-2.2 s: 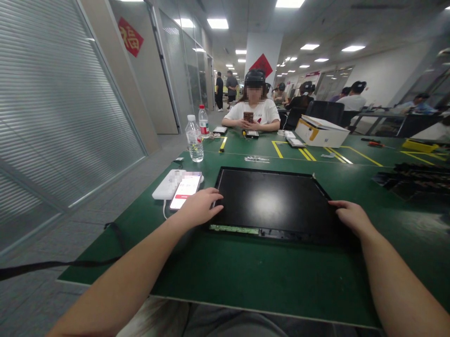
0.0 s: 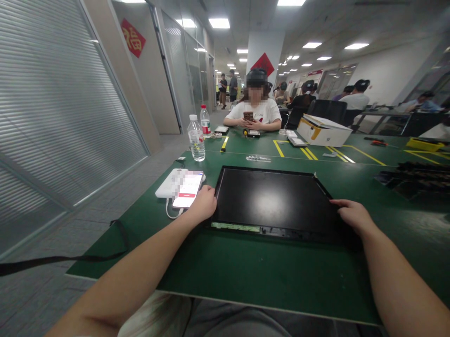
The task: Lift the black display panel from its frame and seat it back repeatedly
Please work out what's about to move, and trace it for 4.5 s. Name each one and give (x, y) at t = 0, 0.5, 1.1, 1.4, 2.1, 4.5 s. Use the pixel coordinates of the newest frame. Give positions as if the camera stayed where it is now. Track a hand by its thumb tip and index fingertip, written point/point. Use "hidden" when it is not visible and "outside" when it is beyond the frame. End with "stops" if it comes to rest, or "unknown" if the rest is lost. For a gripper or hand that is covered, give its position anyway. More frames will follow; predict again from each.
black display panel: (273, 198) (274, 197) (273, 194) (272, 194) (272, 194) (283, 180)
left hand: (214, 197)/(217, 194) (214, 193)/(221, 189) (222, 195)/(215, 182) (228, 194)/(216, 179) (232, 200)/(226, 182) (224, 188)/(223, 166)
right hand: (340, 214)/(330, 203) (339, 213)/(328, 203) (338, 213)/(329, 202) (339, 213)/(328, 202) (341, 214)/(328, 203) (356, 188)/(344, 184)

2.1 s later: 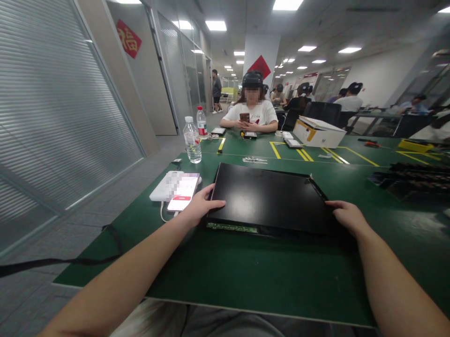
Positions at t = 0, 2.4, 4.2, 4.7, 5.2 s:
black display panel: (269, 196) (278, 183) hidden (358, 189) (356, 189)
left hand: (228, 203)/(222, 184) (219, 191)/(219, 169) (227, 236)/(234, 203) unknown
right hand: (336, 215)/(324, 204) (350, 190)/(339, 186) unknown

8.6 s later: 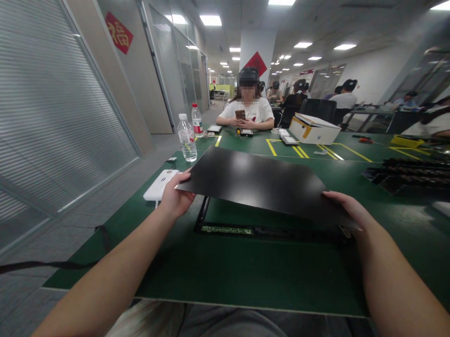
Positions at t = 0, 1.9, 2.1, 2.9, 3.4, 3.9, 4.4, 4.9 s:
black display panel: (259, 182) (263, 192) stops
left hand: (191, 176)/(196, 167) (213, 198)/(217, 187) (213, 198)/(216, 187) (215, 191)/(218, 186) (214, 192)/(216, 181) stops

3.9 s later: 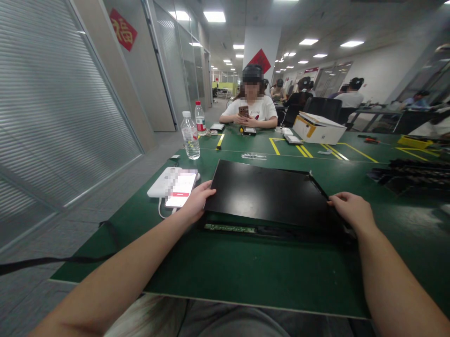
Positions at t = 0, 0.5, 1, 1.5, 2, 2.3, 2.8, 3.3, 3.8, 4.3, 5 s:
left hand: (217, 192)/(220, 179) (218, 192)/(217, 178) (218, 193)/(217, 179) (218, 193)/(219, 181) (216, 199)/(217, 188) (216, 200)/(217, 189) (217, 201)/(218, 189) (217, 214)/(222, 196) (212, 222)/(224, 203) (212, 222)/(227, 212) (213, 220)/(225, 207)
right hand: (330, 198)/(331, 202) (331, 199)/(330, 202) (331, 199)/(330, 203) (332, 199)/(330, 202) (332, 198)/(329, 201) (332, 198)/(329, 201) (332, 199)/(330, 202) (331, 199)/(329, 202) (324, 197)/(321, 196) stops

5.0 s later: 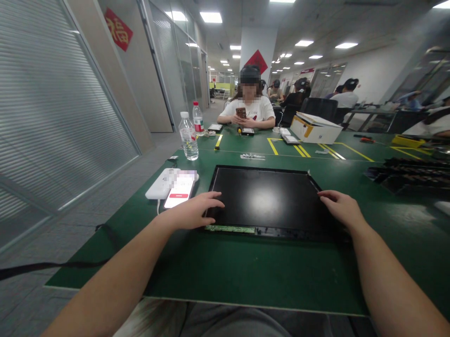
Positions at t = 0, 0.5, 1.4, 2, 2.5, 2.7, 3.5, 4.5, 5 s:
left hand: (213, 221)/(224, 207) (211, 200)/(214, 196) (207, 200)/(215, 192) (208, 197)/(215, 193) (208, 197)/(215, 192) (208, 197)/(215, 192) (208, 197)/(211, 193) unknown
right hand: (322, 198)/(318, 196) (328, 203)/(322, 201) (334, 210)/(323, 201) (334, 210)/(323, 200) (333, 210)/(323, 201) (333, 210)/(324, 201) (330, 207)/(324, 201) stops

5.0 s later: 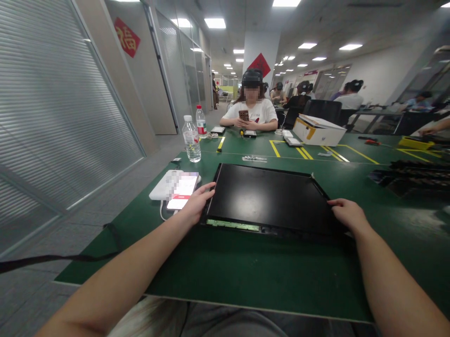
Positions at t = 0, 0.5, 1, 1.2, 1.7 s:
left hand: (217, 190)/(215, 183) (223, 199)/(222, 186) (222, 197)/(224, 185) (223, 197)/(224, 185) (222, 193)/(224, 177)
right hand: (334, 210)/(326, 205) (333, 209)/(325, 204) (332, 209)/(324, 204) (331, 208)/(324, 204) (328, 203)/(324, 201)

